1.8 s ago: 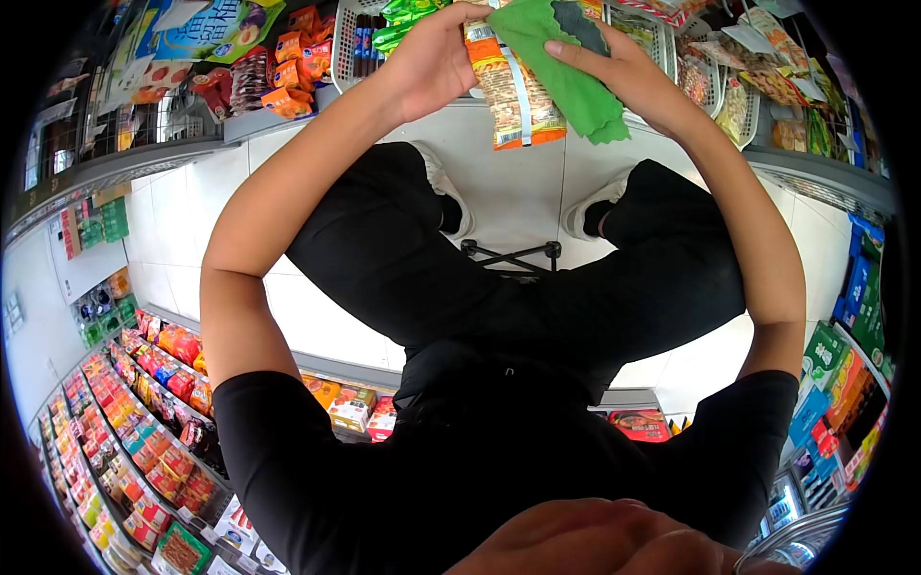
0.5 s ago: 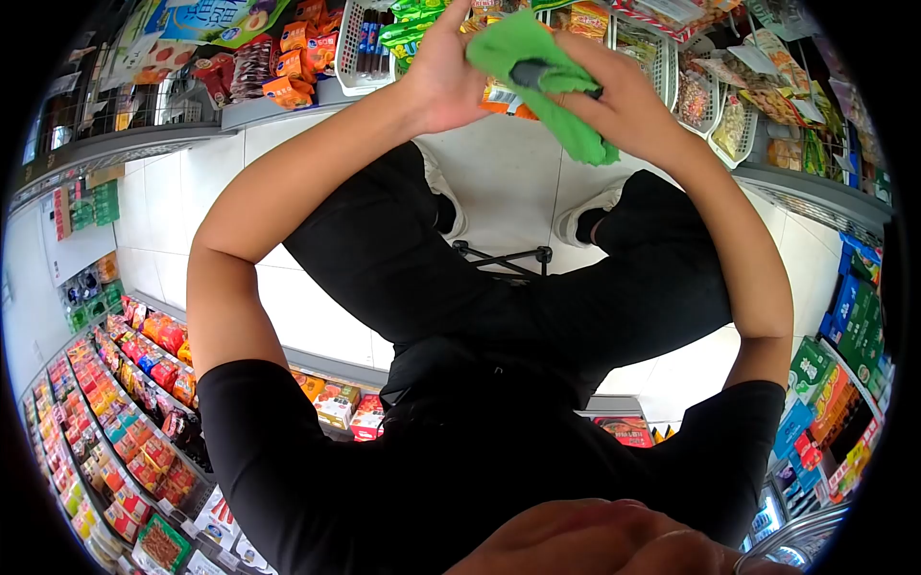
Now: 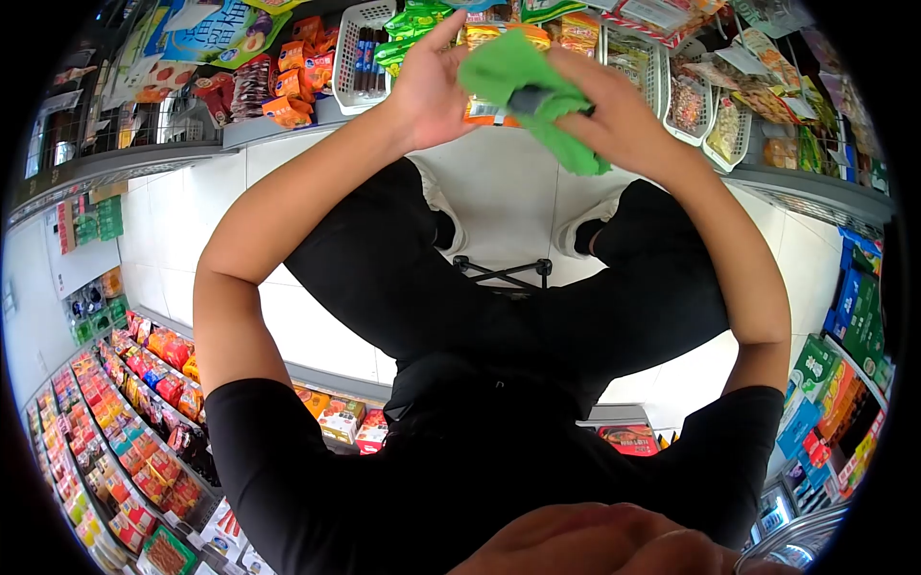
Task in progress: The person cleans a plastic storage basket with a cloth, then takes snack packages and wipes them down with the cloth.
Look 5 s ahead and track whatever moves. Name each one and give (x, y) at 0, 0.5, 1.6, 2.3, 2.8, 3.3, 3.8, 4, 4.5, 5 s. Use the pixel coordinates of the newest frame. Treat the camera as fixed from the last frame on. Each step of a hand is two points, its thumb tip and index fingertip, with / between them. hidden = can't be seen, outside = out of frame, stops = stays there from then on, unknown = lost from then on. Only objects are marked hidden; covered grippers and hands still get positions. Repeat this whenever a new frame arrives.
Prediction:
green cleaning cloth: (530, 89) (538, 74) (620, 140) (625, 137) (622, 134) (621, 134) (630, 132) (641, 126) (577, 80) (571, 102)
small orange snack packet: (497, 78) (486, 71) (474, 115) (491, 92) (492, 78) (499, 88) stops
strip of orange snack packets: (578, 34) (578, 34) (578, 34) (578, 34) (578, 34) (578, 34) (578, 34) (578, 34) (578, 34) (512, 87)
left hand: (469, 10)/(541, 40) (467, 10)/(537, 28) (454, 103)/(454, 87) (471, 87)/(447, 65) (476, 80)/(443, 74) (480, 116)/(474, 106) (470, 131)/(457, 123) (459, 133)/(454, 118) (458, 118)/(457, 100) (443, 103)/(433, 92)
right hand: (552, 114)/(534, 61) (553, 93)/(541, 41) (618, 138)/(610, 118) (619, 136)/(617, 119) (614, 135)/(608, 116) (613, 134)/(608, 117) (624, 132)/(619, 111) (633, 129)/(629, 106) (576, 72)/(588, 78) (569, 91)/(577, 97)

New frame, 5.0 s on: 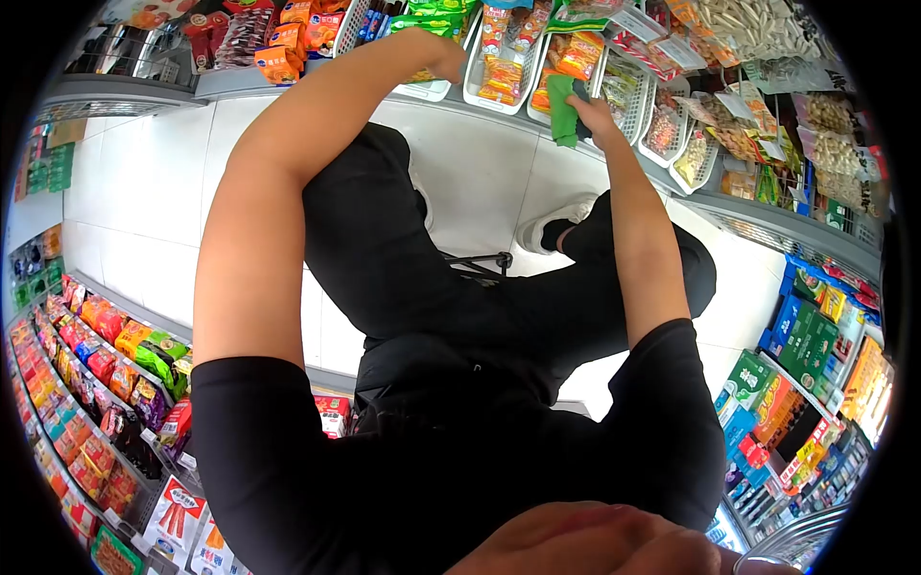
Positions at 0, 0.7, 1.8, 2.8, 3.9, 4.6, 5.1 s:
green cleaning cloth: (564, 109) (607, 102) (596, 119) (600, 148) (616, 70) (658, 64) (623, 71)
strip of orange snack packets: (555, 81) (565, 101) (570, 75) (565, 68) (569, 112) stops
left hand: (456, 83)/(446, 71) (483, 105)/(476, 106) (565, 37)/(571, 35) (576, 55)/(581, 44) (594, 108)/(597, 85) (599, 118)/(605, 99) (593, 114)/(599, 95)
right hand: (566, 99)/(570, 106) (612, 104)/(606, 90) (612, 130)/(597, 111) (614, 157)/(602, 141) (634, 89)/(631, 51) (669, 70)/(677, 54) (632, 88)/(635, 50)

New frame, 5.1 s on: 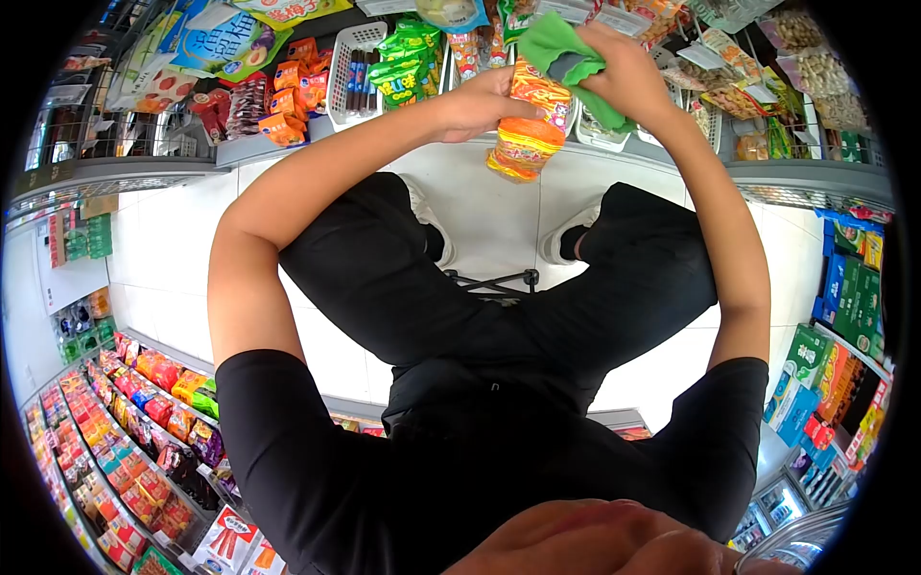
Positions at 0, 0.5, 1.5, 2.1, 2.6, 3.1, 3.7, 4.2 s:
green cleaning cloth: (564, 60) (549, 69) (526, 112) (547, 96) (548, 85) (545, 86) (565, 74) (579, 72)
strip of orange snack packets: (534, 115) (532, 119) (528, 103) (523, 94) (515, 80) (513, 85) (514, 75) (518, 102)
left hand: (545, 114)/(552, 92) (535, 91)/(547, 85) (503, 47)/(537, 63) (500, 37)/(536, 50) (487, 24)/(527, 36) (489, 18)/(526, 28) (480, 16)/(532, 52) (517, 67)/(530, 76)
right hand: (579, 74)/(567, 34) (565, 85)/(556, 48) (557, 110)/(525, 85) (576, 101)/(552, 77) (576, 87)/(550, 54) (561, 96)/(537, 63) (555, 78)/(551, 48) (565, 64)/(558, 48)

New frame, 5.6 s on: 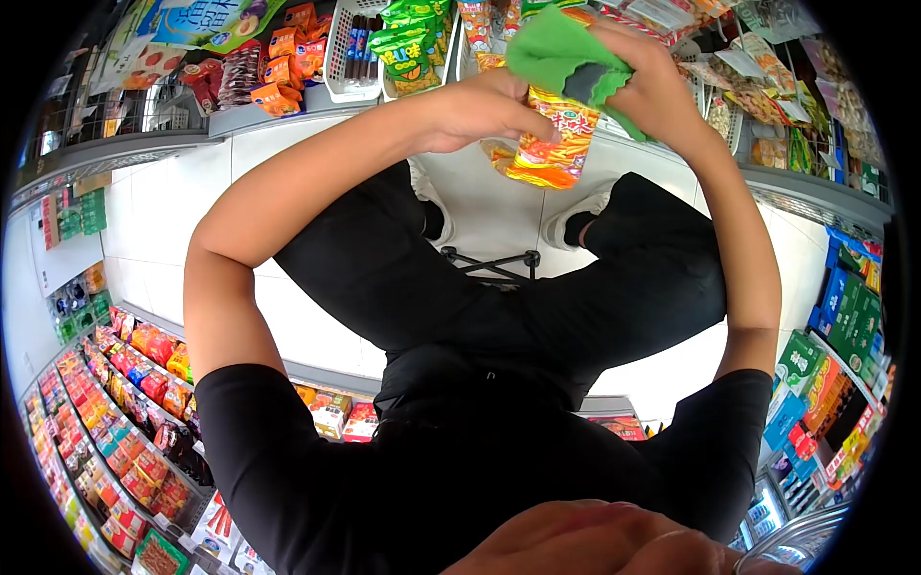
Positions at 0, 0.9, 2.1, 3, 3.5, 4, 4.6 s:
green cleaning cloth: (567, 63) (571, 73) (562, 95) (568, 114) (565, 90) (581, 67) (564, 91)
strip of orange snack packets: (553, 132) (559, 126) (537, 101) (535, 76) (539, 120) (552, 120) (540, 127)
left hand: (560, 141)/(563, 121) (512, 10)/(581, 61) outside/(565, 43) outside/(561, 35) (514, 4)/(565, 54) (525, 11)/(577, 77) outside/(565, 56)
right hand: (590, 84)/(569, 40) (604, 101)/(581, 57) (585, 108)/(562, 71) (594, 116)/(567, 87) (597, 101)/(562, 56) (602, 77)/(578, 30) (589, 109)/(564, 69)

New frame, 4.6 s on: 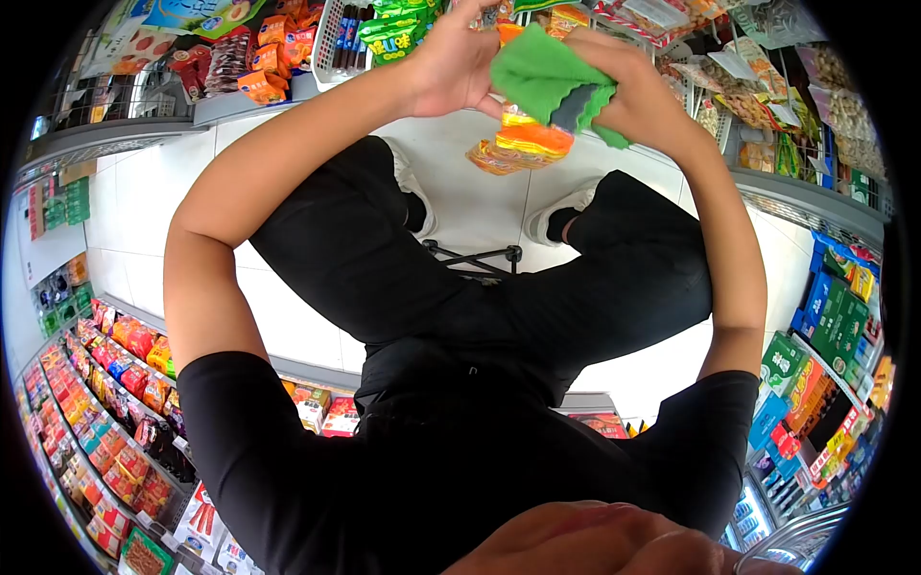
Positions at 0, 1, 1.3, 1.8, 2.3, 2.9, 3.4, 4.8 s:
green cleaning cloth: (554, 82) (576, 56) (575, 56) (579, 56) (608, 51) (615, 39) (545, 81) (557, 60)
strip of orange snack packets: (528, 118) (519, 65) (519, 57) (522, 49) (538, 62) (534, 76) (501, 107) (533, 109)
left hand: outside/(556, 49) outside/(537, 8) outside/(541, 13) (511, 4)/(540, 22) (536, 23)/(558, 27) (516, 11)/(553, 44) outside/(557, 45) outside/(577, 32)
right hand: (578, 101)/(555, 60) (576, 69)/(566, 28) (565, 59)/(560, 33) (569, 42)/(562, 32) (602, 17)/(589, 22) (607, 24)/outside (578, 92)/(552, 57) (578, 75)/(565, 37)

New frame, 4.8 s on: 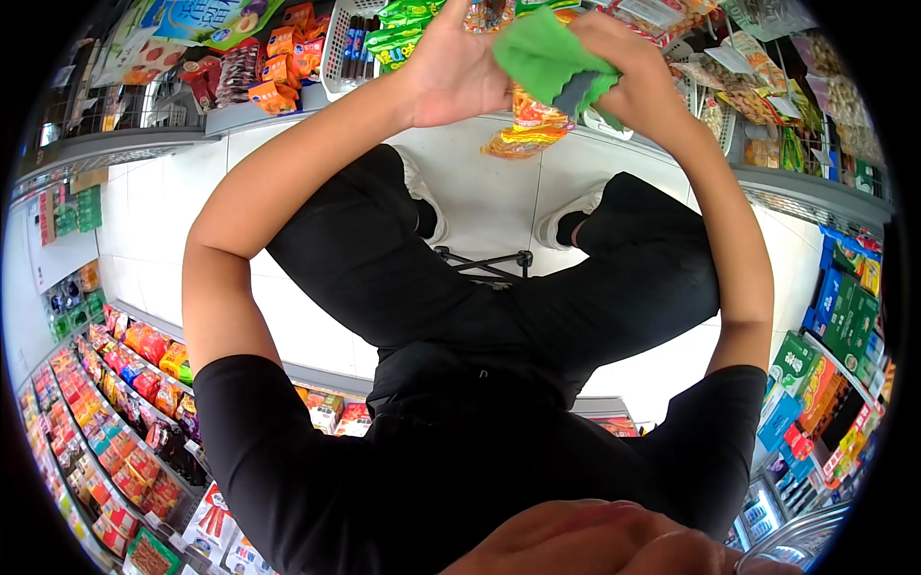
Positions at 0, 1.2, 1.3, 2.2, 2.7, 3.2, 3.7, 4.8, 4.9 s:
green cleaning cloth: (555, 63) (567, 46) (553, 60) (542, 87) (546, 94) (543, 74) (585, 50) (566, 39) (547, 60)
strip of orange snack packets: (535, 112) (533, 101) (526, 109) (506, 99) (508, 43) (503, 54) (518, 66) (535, 78) (520, 85)
left hand: outside/(574, 35) outside/(580, 32) outside/(573, 30) outside/(568, 38) outside outside/(550, 0) outside/(562, 28) (497, 11)/(537, 26) (500, 6)/(543, 22)
right hand: (577, 77)/(562, 40) (582, 61)/(571, 23) (572, 78)/(559, 40) (564, 103)/(548, 61) (568, 94)/(549, 57) (565, 86)/(552, 49) (578, 54)/(573, 6) (599, 57)/(581, 18) (580, 65)/(557, 28)

